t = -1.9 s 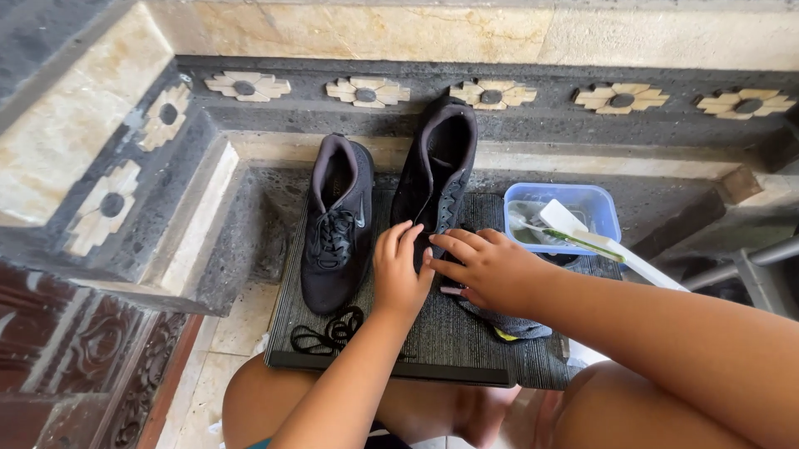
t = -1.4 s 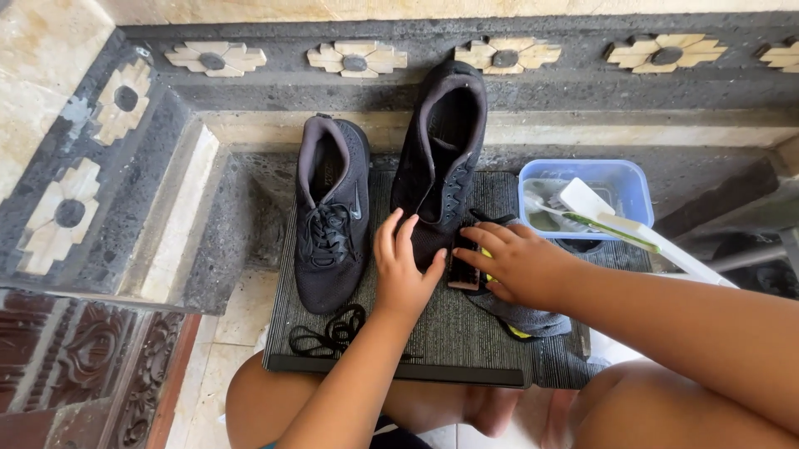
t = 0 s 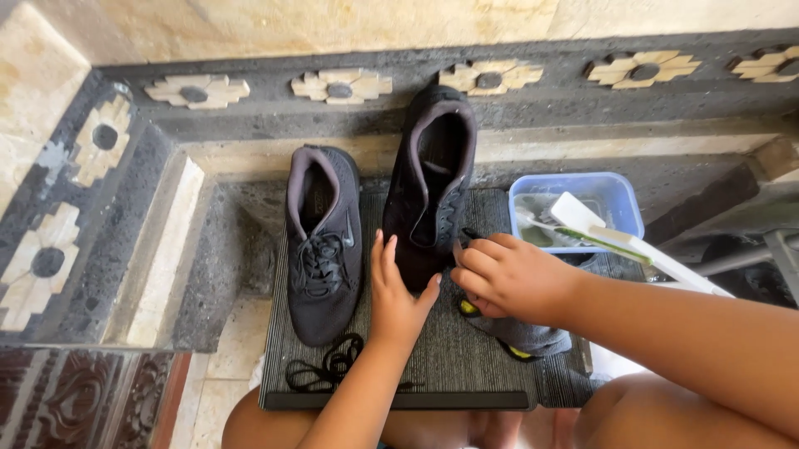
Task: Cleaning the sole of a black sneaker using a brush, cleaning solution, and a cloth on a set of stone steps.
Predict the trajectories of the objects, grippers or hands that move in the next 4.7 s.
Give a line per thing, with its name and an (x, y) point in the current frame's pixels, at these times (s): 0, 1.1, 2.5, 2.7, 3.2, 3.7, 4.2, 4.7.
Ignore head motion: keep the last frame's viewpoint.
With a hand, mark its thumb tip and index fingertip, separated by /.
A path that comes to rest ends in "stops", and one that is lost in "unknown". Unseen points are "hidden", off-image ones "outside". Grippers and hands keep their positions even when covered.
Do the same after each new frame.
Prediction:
black sneaker without laces: (428, 187) (460, 210) (444, 244) (447, 247) (454, 262) (462, 279) outside outside
pink shoe brush with black bristles: (462, 259) (471, 278) (483, 292) (484, 289) (480, 278) (480, 281) (493, 269) (493, 269)
left hand: (437, 278)/(393, 236) (405, 253)/(401, 233) (475, 280)/(430, 239) (470, 279)/(427, 245) (444, 272)/(435, 272) (443, 266)/(436, 280) (477, 253)/(487, 199) (492, 232)/(496, 213)
right hand: (468, 292)/(467, 275) (509, 311)/(474, 279) (504, 311)/(468, 271) (509, 304)/(470, 265) (505, 291)/(461, 256) (502, 294)/(461, 253) (490, 237)/(490, 223) (513, 229)/(517, 236)

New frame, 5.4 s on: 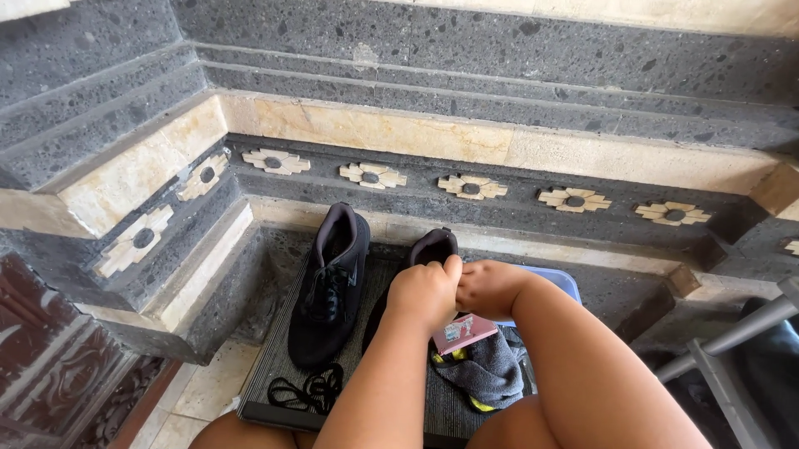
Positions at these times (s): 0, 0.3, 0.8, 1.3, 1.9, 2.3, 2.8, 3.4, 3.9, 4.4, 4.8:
black sneaker without laces: (409, 277) (409, 277) (409, 277) (409, 277) (409, 277) (414, 221) (405, 232) (406, 263) (412, 286) (420, 301) (415, 299)
pink shoe brush with black bristles: (464, 332) (464, 332) (464, 332) (464, 332) (464, 332) (464, 332) (453, 348) (449, 296) (447, 223) (466, 219) (519, 253)
left hand: (441, 287)/(446, 273) (428, 240)/(413, 220) (471, 307)/(507, 232) (462, 232)/(469, 197) (421, 297)/(398, 256) (432, 283)/(400, 250) (421, 277)/(405, 253) (424, 285)/(404, 256) (428, 291)/(403, 257) (429, 294)/(400, 258) (426, 326)/(400, 275)
right hand: (461, 298)/(464, 304) (436, 274)/(412, 257) (299, 324)/(276, 235) (466, 343)/(496, 306) (489, 377)/(453, 336) (466, 347)/(452, 310) (465, 364)/(454, 333) (457, 309)/(451, 283) (450, 232)/(445, 216) (466, 236)/(470, 208) (517, 235)/(525, 234)

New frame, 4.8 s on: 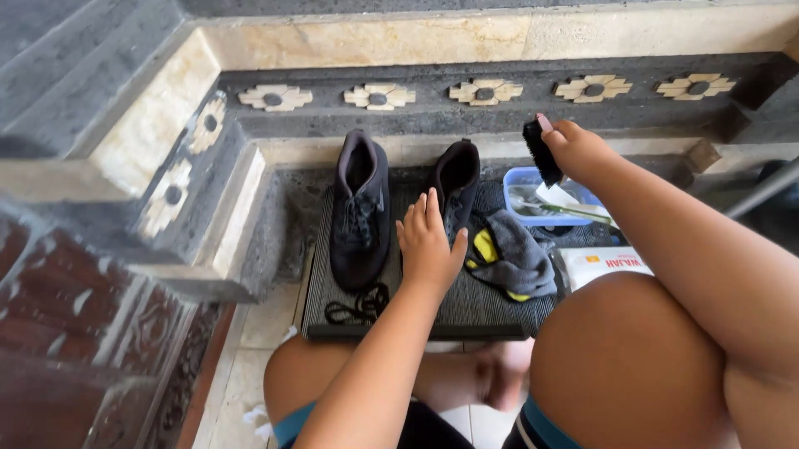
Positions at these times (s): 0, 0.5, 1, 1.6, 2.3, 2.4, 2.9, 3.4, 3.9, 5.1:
black sneaker without laces: (452, 206) (452, 206) (452, 206) (452, 206) (451, 210) (452, 203) (452, 153) (448, 163) (447, 169) (447, 174)
pink shoe brush with black bristles: (543, 150) (590, 205) (532, 197) (492, 188) (478, 149) (488, 145) (450, 167) (463, 101) (456, 164) (447, 144)
left hand: (463, 233)/(431, 190) (491, 251)/(471, 216) (405, 253)/(398, 228) (414, 221)/(408, 209) (453, 204)/(433, 199) (448, 199)/(427, 190) (453, 197)/(421, 162) (451, 187)/(429, 160) (440, 196)/(426, 166) (463, 217)/(417, 171)
right hand: (541, 132)/(547, 130) (589, 157)/(592, 180) (543, 167)/(541, 181) (493, 209)/(490, 168) (468, 167)/(486, 146) (478, 164)/(495, 142) (453, 188)/(448, 143) (464, 119)/(471, 87) (453, 178)/(461, 151) (455, 163)/(446, 124)

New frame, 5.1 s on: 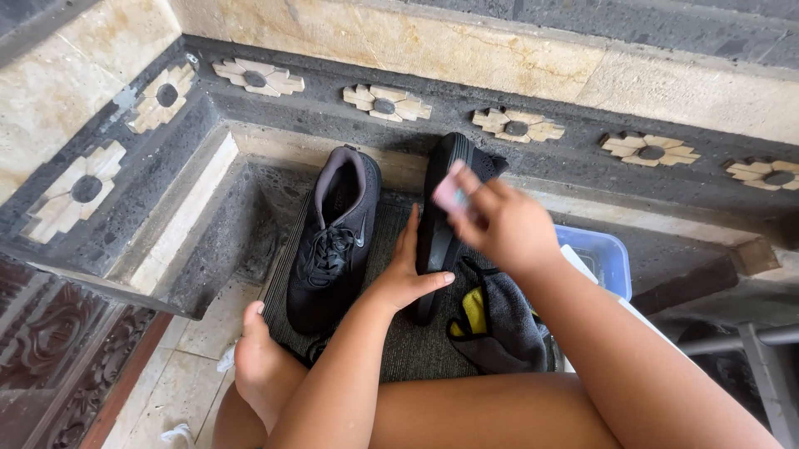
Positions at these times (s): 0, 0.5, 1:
pink shoe brush with black bristles: (453, 196) (458, 229) (452, 256)
left hand: (454, 282)/(413, 208) (456, 296)/(414, 215) (461, 308)/(416, 218)
right hand: (458, 218)/(458, 168) (460, 258)/(472, 244) (464, 281)/(444, 233)

